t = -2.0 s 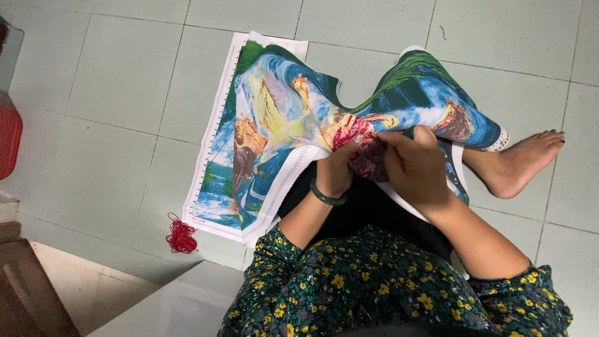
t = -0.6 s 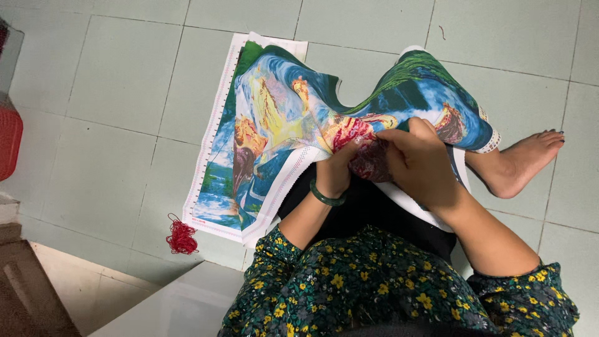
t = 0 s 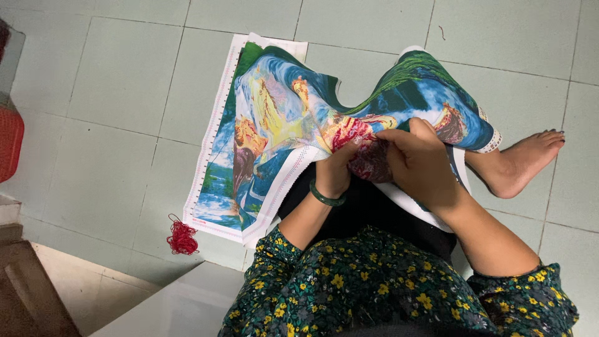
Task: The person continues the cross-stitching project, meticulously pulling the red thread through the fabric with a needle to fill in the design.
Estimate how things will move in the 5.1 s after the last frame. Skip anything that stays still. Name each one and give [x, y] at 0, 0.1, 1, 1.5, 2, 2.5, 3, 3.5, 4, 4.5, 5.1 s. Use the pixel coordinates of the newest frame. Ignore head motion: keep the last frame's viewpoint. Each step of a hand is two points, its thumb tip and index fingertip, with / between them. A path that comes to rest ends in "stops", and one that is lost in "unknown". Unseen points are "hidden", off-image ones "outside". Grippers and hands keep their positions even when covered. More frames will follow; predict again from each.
needle with red thread: [373, 135] [373, 135] [375, 137] [375, 138] [378, 136] [367, 140] [440, 140] [527, 111] [390, 137] [376, 135] [373, 134]
left hand: [356, 137]/[344, 117] [357, 137]/[344, 116] [356, 133]/[343, 115] [362, 133]/[350, 117] [365, 137]/[345, 115] [380, 142]/[361, 127] [369, 143]/[351, 123] [362, 131]/[348, 118] stops
right hand: [394, 139]/[379, 139] [395, 138]/[380, 140] [389, 131]/[382, 137] [390, 132]/[381, 137] [406, 120]/[394, 116] [387, 135]/[373, 141] [478, 152]/[468, 155] [556, 148]/[552, 134] [413, 140]/[395, 140] [393, 139]/[384, 139] [393, 139]/[381, 137]

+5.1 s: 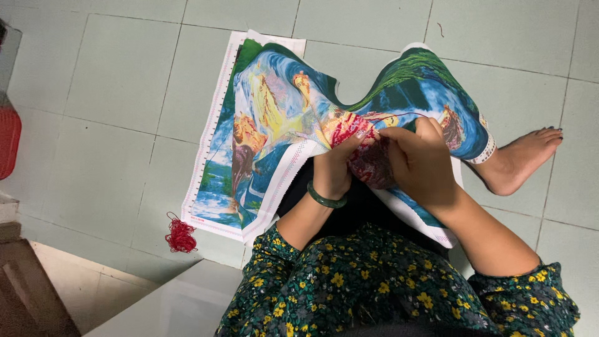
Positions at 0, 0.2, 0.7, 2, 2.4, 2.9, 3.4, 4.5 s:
needle with red thread: [376, 131] [377, 131] [376, 133] [377, 138] [381, 138] [381, 134] [370, 137] [568, 89]
left hand: [361, 131]/[354, 113] [360, 132]/[352, 114] [361, 138]/[350, 118] [367, 137]/[353, 119] [364, 140]/[347, 120] [369, 139]/[356, 121] [375, 132]/[362, 122] [359, 133]/[369, 138]
right hand: [396, 136]/[384, 134] [395, 135]/[382, 134] [394, 136]/[382, 136] [385, 136]/[391, 135] [395, 136]/[408, 126] [395, 138]/[384, 122] [384, 134]/[381, 143] [575, 117]/[574, 97]

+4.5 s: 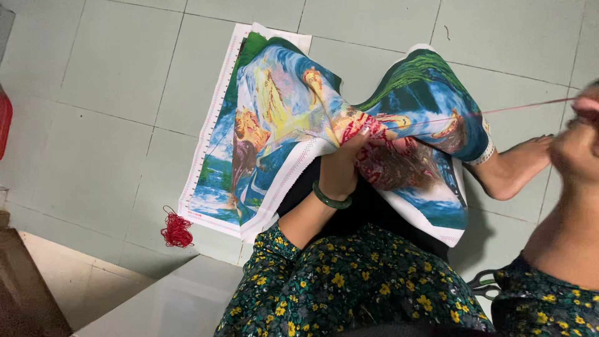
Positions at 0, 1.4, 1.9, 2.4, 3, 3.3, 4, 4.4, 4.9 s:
needle with red thread: [576, 98] [387, 130] [385, 134] [385, 130] [382, 125] [380, 126] [381, 129] [378, 131] [375, 130]
left hand: [368, 133]/[378, 139] [370, 130]/[358, 108] [382, 143]/[367, 117] [373, 140]/[361, 116] [357, 146]/[346, 117] [354, 150]/[350, 120] [358, 129]/[346, 107] [353, 130]/[339, 108] [356, 129]/[340, 108]
right hand: [580, 127]/[581, 107] [401, 135]/[394, 132] [402, 136]/[398, 139] [400, 127]/[397, 134] [393, 125]/[390, 129] [395, 128]/[389, 130] [393, 127]/[387, 130] [392, 131]/[387, 132] [388, 130]/[384, 131]

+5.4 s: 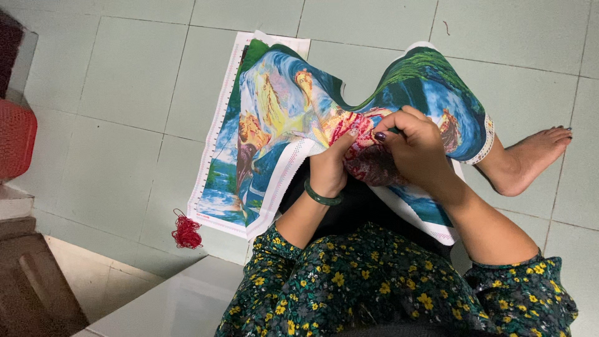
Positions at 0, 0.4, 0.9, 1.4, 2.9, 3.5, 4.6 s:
left hand: [351, 128]/[334, 109] [350, 128]/[334, 109] [350, 129]/[334, 111] [353, 127]/[338, 110] [363, 135]/[351, 115] [361, 134]/[348, 113] [370, 130]/[357, 107]

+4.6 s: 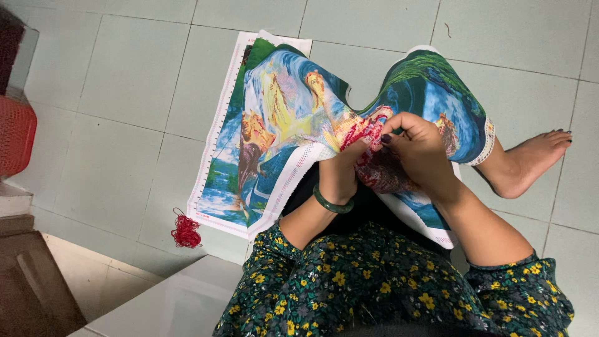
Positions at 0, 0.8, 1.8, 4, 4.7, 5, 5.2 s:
printed cross-stitch canvas: [330, 124] [332, 124] [333, 124] [337, 130] [344, 123] [337, 113] [329, 113]
needle with red thread: [379, 137] [381, 138] [380, 129] [464, 147] [426, 142] [410, 140] [400, 139]
left hand: [373, 132]/[360, 109] [371, 138]/[360, 119] [374, 137]/[358, 113] [308, 168]/[331, 126] [357, 131]/[365, 132] [332, 111]/[348, 109] [328, 111]/[339, 108]
right hand: [383, 137]/[381, 135] [377, 134]/[377, 133] [393, 142]/[381, 131] [478, 158]/[475, 145] [371, 190]/[349, 172] [374, 179]/[364, 156] [407, 152]/[405, 134]

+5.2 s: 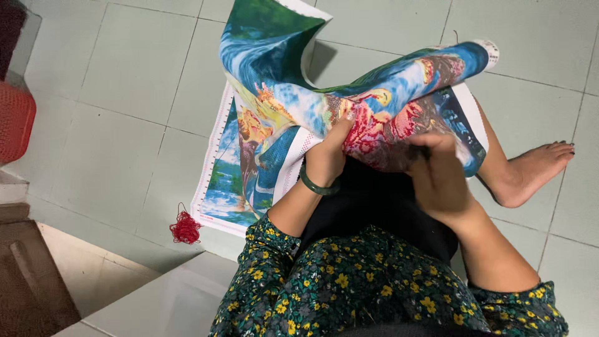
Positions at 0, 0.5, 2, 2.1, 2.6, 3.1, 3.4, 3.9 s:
needle with red thread: [408, 139] [381, 126] [376, 126] [375, 127] [377, 129] stops
left hand: [336, 109]/[347, 106] [355, 120]/[360, 120] [359, 129]/[360, 122] [358, 121]/[360, 113] [353, 119]/[360, 119] [355, 129]/[359, 130] [358, 130]/[363, 130] [357, 136]/[361, 128]
right hand: [415, 153]/[414, 134] [399, 133]/[388, 130] [395, 133]/[382, 126] [394, 134]/[382, 126] [392, 135]/[384, 130] [398, 127]/[389, 131] stops

